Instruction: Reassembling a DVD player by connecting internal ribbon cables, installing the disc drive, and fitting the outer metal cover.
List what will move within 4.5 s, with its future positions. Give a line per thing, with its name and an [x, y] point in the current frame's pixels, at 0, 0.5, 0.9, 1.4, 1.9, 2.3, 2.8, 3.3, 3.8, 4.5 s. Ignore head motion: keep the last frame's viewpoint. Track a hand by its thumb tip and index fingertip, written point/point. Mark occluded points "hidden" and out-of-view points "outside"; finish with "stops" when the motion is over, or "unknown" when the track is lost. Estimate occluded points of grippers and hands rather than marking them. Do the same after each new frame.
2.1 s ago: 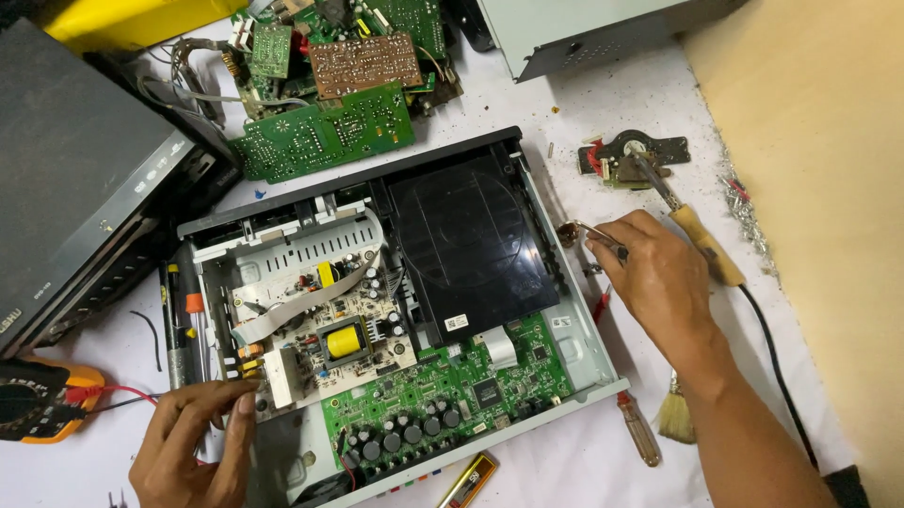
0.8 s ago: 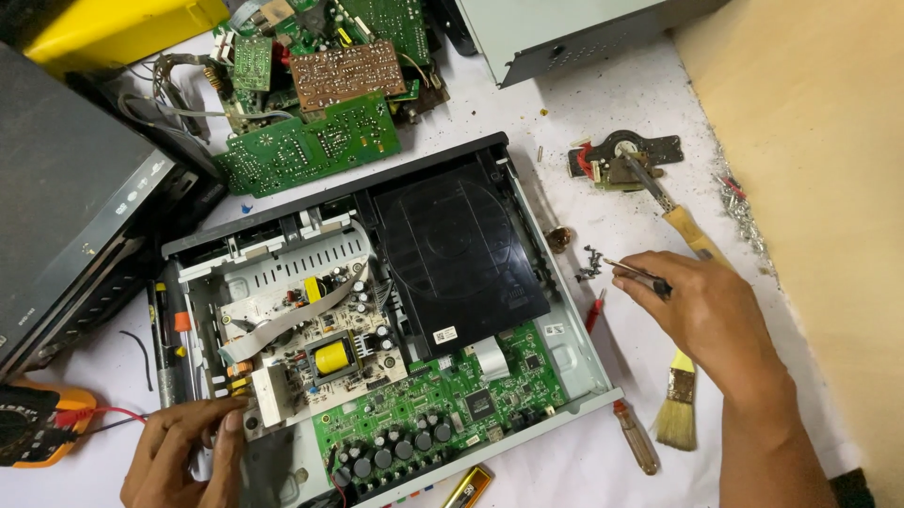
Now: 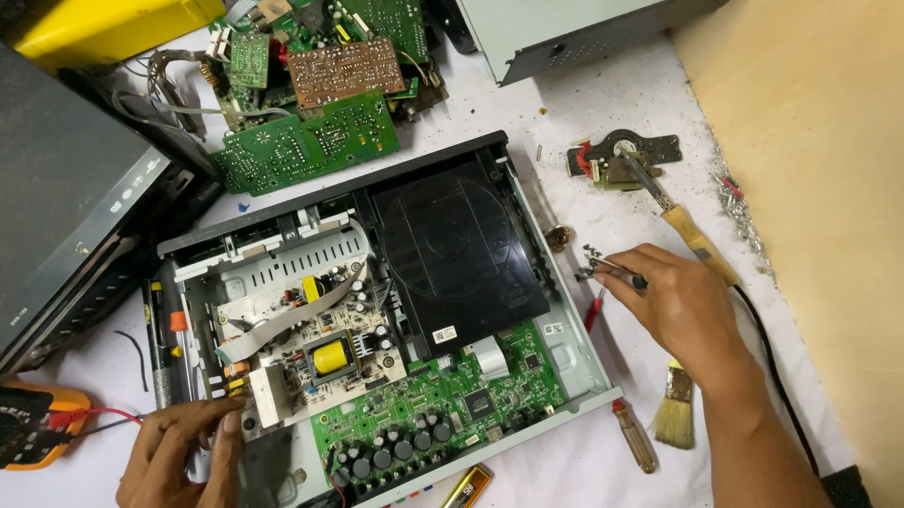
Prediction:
black-handled screwdriver: [627, 275] [653, 325] [596, 434] [550, 403] [560, 425] [541, 417] [524, 413] [568, 416] [572, 443] [555, 432]
small dark screw: hidden hidden [522, 437] [496, 429] [484, 412] [490, 413] [483, 409] hidden hidden hidden
left hand: [235, 410]/[238, 402] [269, 430]/[262, 408] [516, 458]/[511, 425] [494, 433]/[486, 400] [478, 415]/[474, 387] [484, 414]/[479, 389] [484, 413]/[485, 398] [494, 414]/[497, 405] [522, 439]/[519, 408] [506, 436]/[506, 388]
right hand: [601, 278]/[606, 267] [594, 328]/[591, 320] [546, 437]/[530, 418] [570, 428]/[532, 385] [572, 436]/[560, 415] [559, 432]/[550, 414] [554, 446]/[536, 407] [551, 438]/[543, 394] [527, 485]/[561, 406] [519, 454]/[540, 399]

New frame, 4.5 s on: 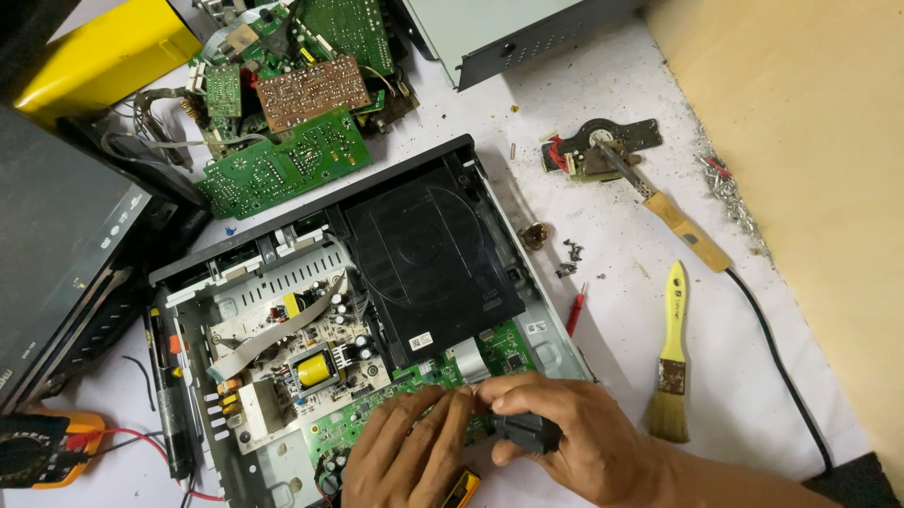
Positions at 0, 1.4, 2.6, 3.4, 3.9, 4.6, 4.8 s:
black-handled screwdriver: [523, 430] [535, 277] [518, 282] [539, 255] [513, 247] [511, 261] [513, 273]
left hand: [476, 436]/[473, 389] [441, 412]/[417, 369] [441, 403]/[429, 371] [441, 409]/[431, 372] [440, 415]/[432, 374] [373, 395]/[355, 363] [324, 391]/[315, 354]
right hand: [491, 453]/[504, 398] [536, 301]/[527, 262] [524, 301]/[508, 266] [551, 277]/[527, 216] [499, 267]/[543, 258] [513, 280]/[549, 252] [519, 291]/[531, 264]

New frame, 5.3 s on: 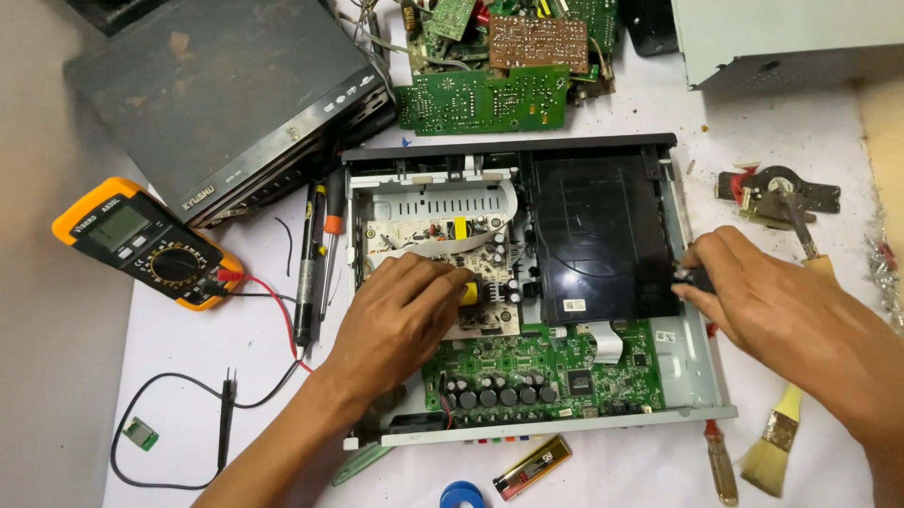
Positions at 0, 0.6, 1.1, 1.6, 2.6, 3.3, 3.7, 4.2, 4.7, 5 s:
black-handled screwdriver: [692, 277] [711, 283] [709, 281] [715, 271] [698, 273] [787, 303] [753, 292] [779, 291] [804, 312] [815, 307]
left hand: [464, 296]/[467, 273] [445, 284]/[455, 267] [451, 294]/[458, 272] stops
right hand: [690, 304]/[709, 272] [684, 298]/[718, 274] [690, 306]/[720, 270] [680, 292]/[745, 274] [694, 290]/[728, 277] [755, 294]/[760, 282] [727, 284]/[733, 275] [740, 285]/[742, 275] [755, 301]/[758, 287] [769, 291]/[771, 282]

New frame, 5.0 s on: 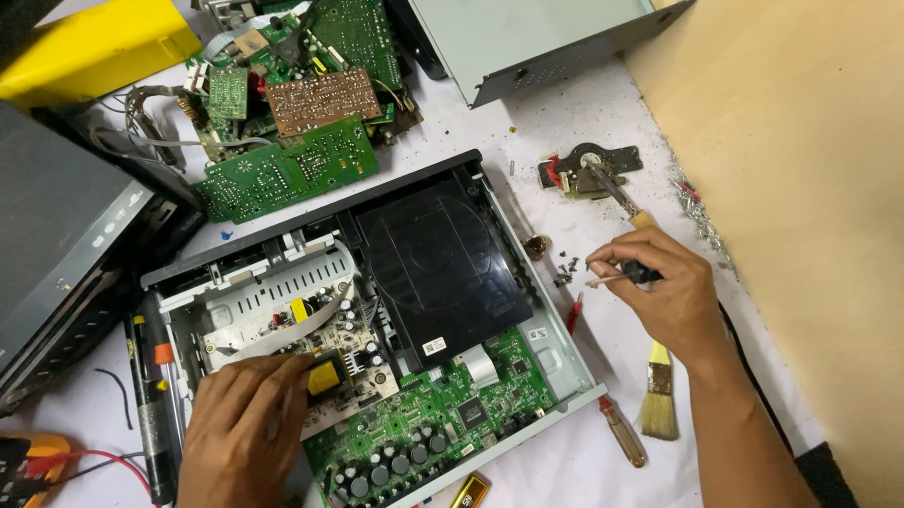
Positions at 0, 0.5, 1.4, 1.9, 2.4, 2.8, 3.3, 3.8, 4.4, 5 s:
black-handled screwdriver: [631, 272] outside [465, 424] [457, 426] [433, 408] [376, 363] [377, 353] [383, 352] [373, 358] [381, 350]
small dark screw: [588, 268] [447, 479] [424, 439] [418, 439] hidden hidden hidden hidden hidden hidden
left hand: [307, 382]/[307, 359] [441, 486]/[452, 452] [415, 448]/[421, 431] [411, 447]/[416, 434] [366, 421]/[372, 400] [369, 376]/[368, 365] [361, 370]/[371, 343] [360, 384]/[370, 331] [367, 377]/[371, 324] [336, 357]/[352, 324]
right hand: [595, 270]/[593, 261] outside/[456, 457] [490, 426]/[482, 408] [482, 436]/[471, 415] [415, 446]/[406, 394] [378, 390]/[370, 362] [377, 375]/[374, 347] [382, 370]/[380, 346] [377, 374]/[365, 340] [380, 375]/[378, 344]

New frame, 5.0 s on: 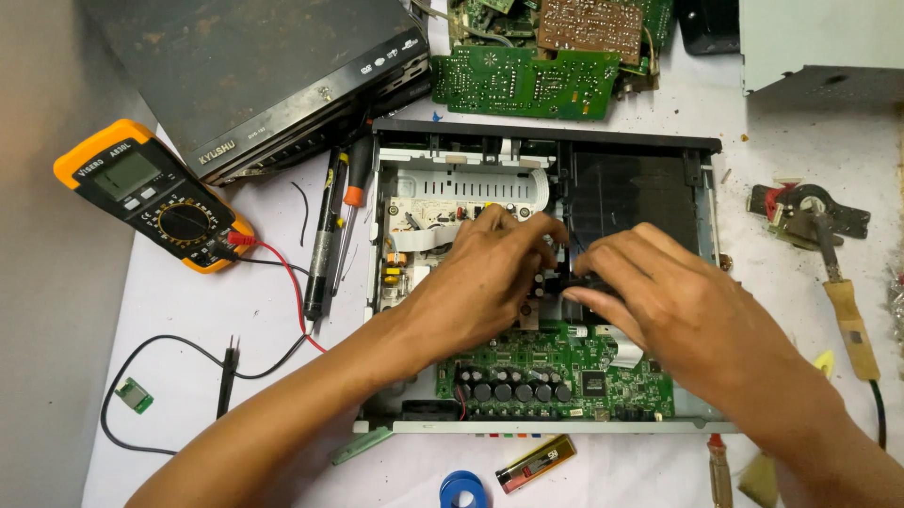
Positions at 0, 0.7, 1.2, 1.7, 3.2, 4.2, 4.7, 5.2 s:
black-handled screwdriver: [585, 282] [584, 281] [579, 278] [586, 278] [630, 313] [590, 304] [588, 300] [597, 282]
left hand: [527, 269]/[559, 246] [473, 219]/[492, 201] [479, 224]/[502, 204] [506, 251]/[519, 222] [549, 322]/[553, 301] [540, 310]/[540, 295] [558, 322]/[562, 284] [448, 175]/[448, 138]
right hand: [572, 305]/[585, 275] [564, 299]/[576, 277] [561, 294]/[572, 274] [569, 300]/[583, 273] [594, 328]/[605, 299] [562, 334]/[576, 292] [562, 331]/[576, 285] [583, 313]/[589, 274]

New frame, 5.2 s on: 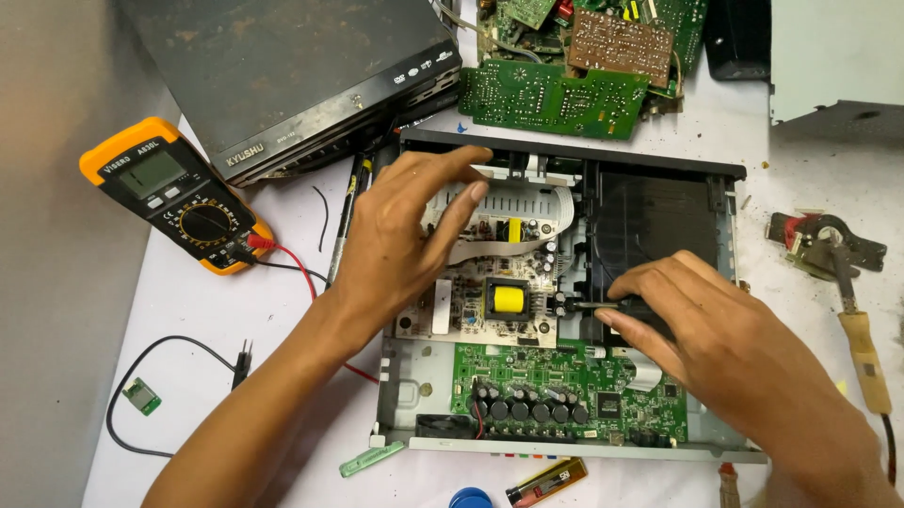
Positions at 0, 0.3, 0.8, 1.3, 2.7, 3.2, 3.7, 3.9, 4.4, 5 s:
black-handled screwdriver: [624, 306] [614, 302] [602, 303] [597, 303] [589, 305] [583, 303] [583, 311] [584, 305] [583, 309] [584, 318]
left hand: [483, 193]/[485, 156] [476, 191]/[475, 146] [480, 196]/[480, 150] [481, 196]/[481, 151] [494, 221]/[502, 183] [496, 226]/[503, 187] [493, 227]/[504, 189] [495, 227]/[503, 191] stops
right hand: [608, 337]/[616, 298] [596, 328]/[609, 298] [588, 330]/[599, 299] [584, 326]/[599, 302] [578, 328]/[585, 294] [578, 313]/[600, 309] [586, 322]/[591, 303] [572, 312]/[606, 303] [584, 319]/[594, 307] [579, 326]/[590, 313]

